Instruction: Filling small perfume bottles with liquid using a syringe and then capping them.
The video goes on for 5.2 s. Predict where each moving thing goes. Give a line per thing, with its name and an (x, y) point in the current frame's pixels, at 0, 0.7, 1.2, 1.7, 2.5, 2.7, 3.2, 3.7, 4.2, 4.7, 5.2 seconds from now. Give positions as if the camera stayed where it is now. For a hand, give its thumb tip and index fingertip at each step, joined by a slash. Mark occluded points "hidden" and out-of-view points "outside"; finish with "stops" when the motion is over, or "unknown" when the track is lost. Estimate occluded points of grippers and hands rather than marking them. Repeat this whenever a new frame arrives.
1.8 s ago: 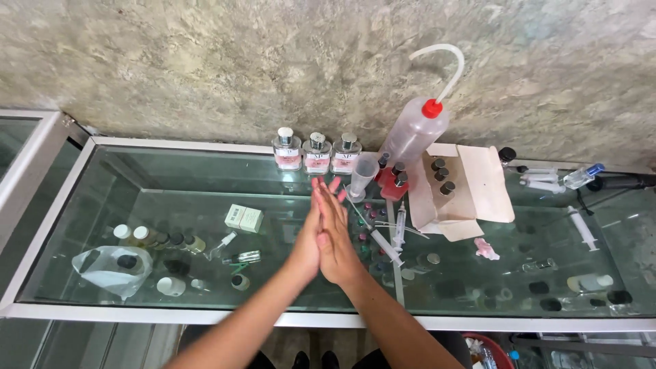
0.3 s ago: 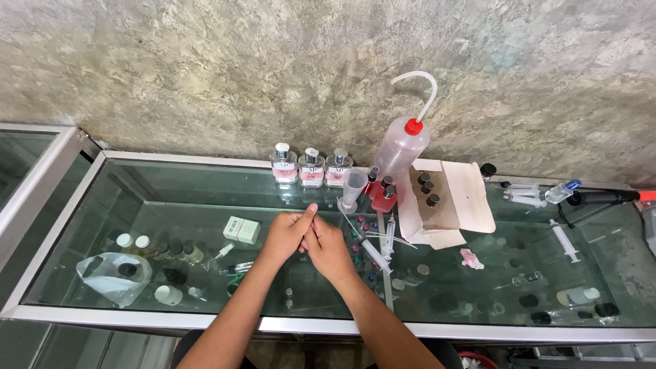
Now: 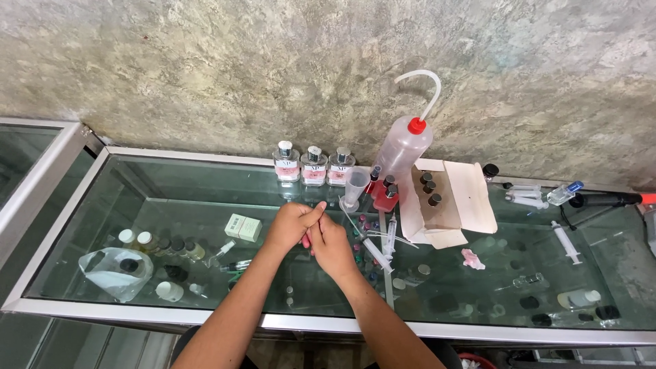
plastic syringe with thin tube: (376, 254) (376, 254) (376, 254) (376, 254) (376, 254) (376, 254) (376, 254) (359, 254) (347, 262) (348, 248) (360, 253)
left hand: (322, 207)/(319, 229) (319, 203)/(315, 227) (318, 202)/(313, 225) (321, 202)/(312, 220) (315, 199)/(312, 219) (313, 198)/(312, 220) (314, 199)/(306, 215) (318, 206)/(306, 219) (341, 232)/(359, 230) (343, 205)/(355, 228) (351, 210)/(362, 229)
right hand: (313, 219)/(310, 235) (312, 220)/(308, 231) (312, 216)/(308, 228) (312, 218)/(309, 229) (311, 217)/(305, 229) (312, 216)/(305, 227) (314, 222)/(309, 227) (354, 253)/(359, 242) (351, 244)/(350, 240) (338, 281)/(347, 275) (350, 284)/(356, 280)

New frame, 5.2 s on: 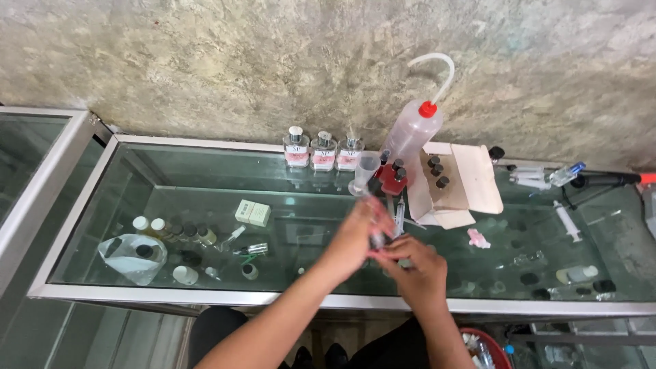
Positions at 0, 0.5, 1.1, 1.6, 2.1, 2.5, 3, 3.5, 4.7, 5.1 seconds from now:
plastic syringe with thin tube: (376, 236) (374, 245) (370, 246) (377, 249) (369, 244) (380, 256) (381, 257) (380, 260) (404, 282) (396, 269)
left hand: (367, 195)/(378, 214) (366, 208)/(377, 232) (362, 203)/(373, 223) (366, 217)/(379, 232) (344, 219)/(352, 226) (289, 212)/(294, 217) (311, 225)/(290, 236) (352, 348)/(344, 349) outside outside
right hand: (367, 265)/(373, 261) (362, 277)/(373, 275) (362, 277)/(371, 280) (366, 277)/(374, 280) (381, 273)/(389, 272) (394, 274)/(401, 266) (394, 276)/(401, 266) (396, 277)/(401, 270) (420, 291)/(421, 285) (411, 281)/(413, 276)

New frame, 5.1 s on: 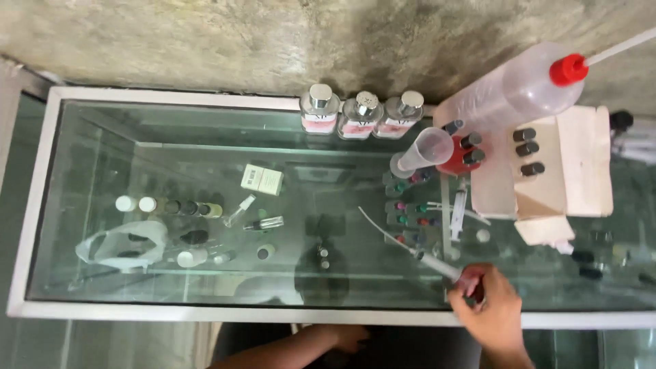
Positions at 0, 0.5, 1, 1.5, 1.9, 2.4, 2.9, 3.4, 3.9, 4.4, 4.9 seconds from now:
plastic syringe with thin tube: (441, 266) (435, 265) (437, 263) (424, 251) (415, 237) stops
glass perfume bottle with pink label: (319, 117) (319, 117) (319, 117) (319, 117) (319, 117) (305, 122) (367, 193) (365, 179) (363, 183) (355, 182) (364, 182)
silver spray cap with dip tube: (320, 95) (320, 95) (320, 95) (320, 95) (320, 95) (297, 102) (367, 163) (375, 167) (376, 186) (309, 159) hidden
left hand: (366, 359)/(369, 355) (385, 362)/(381, 360) (380, 182)/(370, 187) (380, 172)/(363, 179) (305, 132)/(275, 91) (325, 130)/(294, 108) (364, 177)/(386, 140) (384, 181)/(377, 151) (363, 191)/(391, 153) (322, 150)/(320, 137) (380, 201)/(376, 168)
right hand: (461, 290)/(464, 285) (458, 287)/(464, 289) (455, 285)/(461, 284) (439, 275)/(447, 274) (335, 230)/(339, 223) (339, 197)/(348, 167) (356, 196)/(356, 180) (350, 193)/(366, 175) (348, 193)/(363, 168) (339, 195)/(357, 172) (347, 190)/(360, 172)

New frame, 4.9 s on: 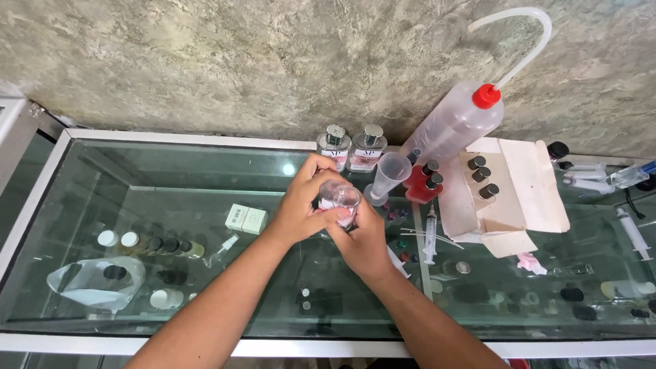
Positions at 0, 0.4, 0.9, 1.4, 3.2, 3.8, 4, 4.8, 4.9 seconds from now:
plastic syringe with thin tube: (396, 261) (396, 261) (400, 230) (474, 104) hidden hidden hidden (386, 253) (387, 254)
glass perfume bottle with pink label: (339, 203) (319, 185) (332, 195) (339, 200) (335, 191) stops
left hand: (351, 212)/(347, 184) (332, 185)/(319, 171) (345, 199)/(334, 180) (355, 211)/(343, 189) (347, 199)/(336, 180) (346, 200)/(333, 180) (344, 196)/(331, 178) (351, 196)/(332, 180) (351, 197)/(333, 180)
right hand: (323, 207)/(335, 192) (362, 245)/(373, 218) (403, 243)/(406, 222) (498, 107)/(474, 105) (472, 122)/(477, 141) (491, 150)/(482, 147) unknown

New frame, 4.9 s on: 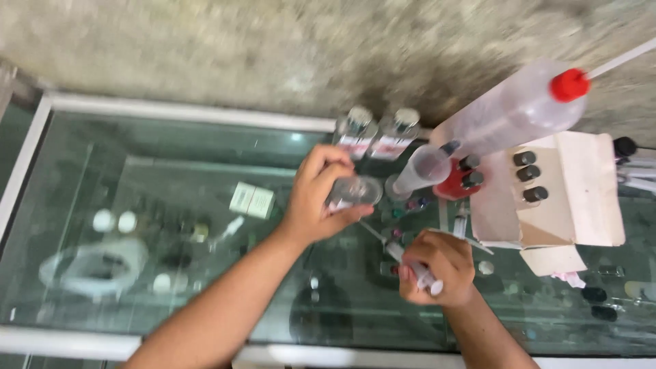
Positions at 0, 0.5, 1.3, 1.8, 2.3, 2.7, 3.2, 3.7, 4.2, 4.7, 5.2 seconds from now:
plastic syringe with thin tube: (413, 268) (406, 262) (418, 253) stops
glass perfume bottle with pink label: (354, 194) (351, 194) (338, 194) (353, 205) (347, 204) (349, 207) (354, 208) (359, 210) (361, 218) stops
silver spray cap with dip tube: hidden hidden hidden hidden (290, 157) (316, 145) (345, 175) (353, 180) (362, 198) (361, 201) (356, 195)
left hand: (376, 206)/(353, 181) (370, 208)/(351, 180) (353, 210)/(342, 179) (359, 220)/(355, 185) (302, 191)/(294, 145) (313, 177)/(319, 130) (348, 193)/(365, 162) (358, 188)/(369, 157) (363, 207)/(376, 183) (361, 209)/(371, 190) (352, 201)/(369, 185)
right hand: (403, 260)/(404, 258) (397, 258)/(402, 256) (327, 262)/(353, 216) (344, 231)/(359, 191) (335, 228)/(352, 191) (333, 229)/(349, 193) (338, 230)/(354, 193) (339, 233)/(359, 191) (343, 242)/(357, 193) (341, 242)/(359, 193) (337, 234)/(362, 200)

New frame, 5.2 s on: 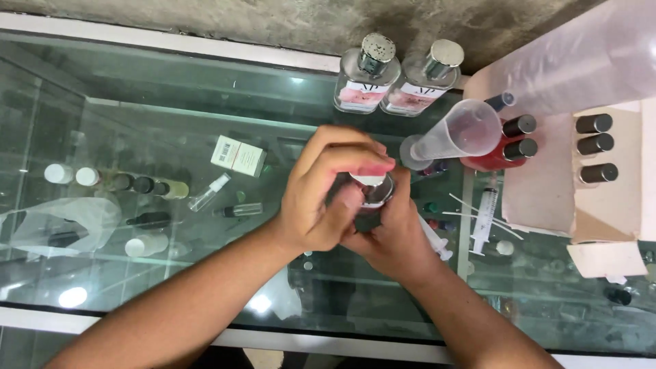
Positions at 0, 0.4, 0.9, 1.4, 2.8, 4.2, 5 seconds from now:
glass perfume bottle with pink label: (370, 195) (369, 193) (369, 195) (379, 177) (307, 90) stops
silver spray cap with dip tube: (368, 176) (371, 177) (384, 172) (392, 133) (311, 48) (308, 53) (306, 51)
left hand: (361, 186)/(387, 162) (373, 190)/(394, 152) (370, 181)/(401, 151) (371, 179)/(364, 147) (301, 92)/(289, 50) (334, 110)/(288, 33) (331, 122)/(285, 31)
right hand: (335, 214)/(371, 173) (336, 209)/(365, 166) (341, 216)/(366, 165) (354, 205)/(405, 150) (333, 216)/(332, 208) (332, 228)/(335, 223) (331, 233)/(358, 248)

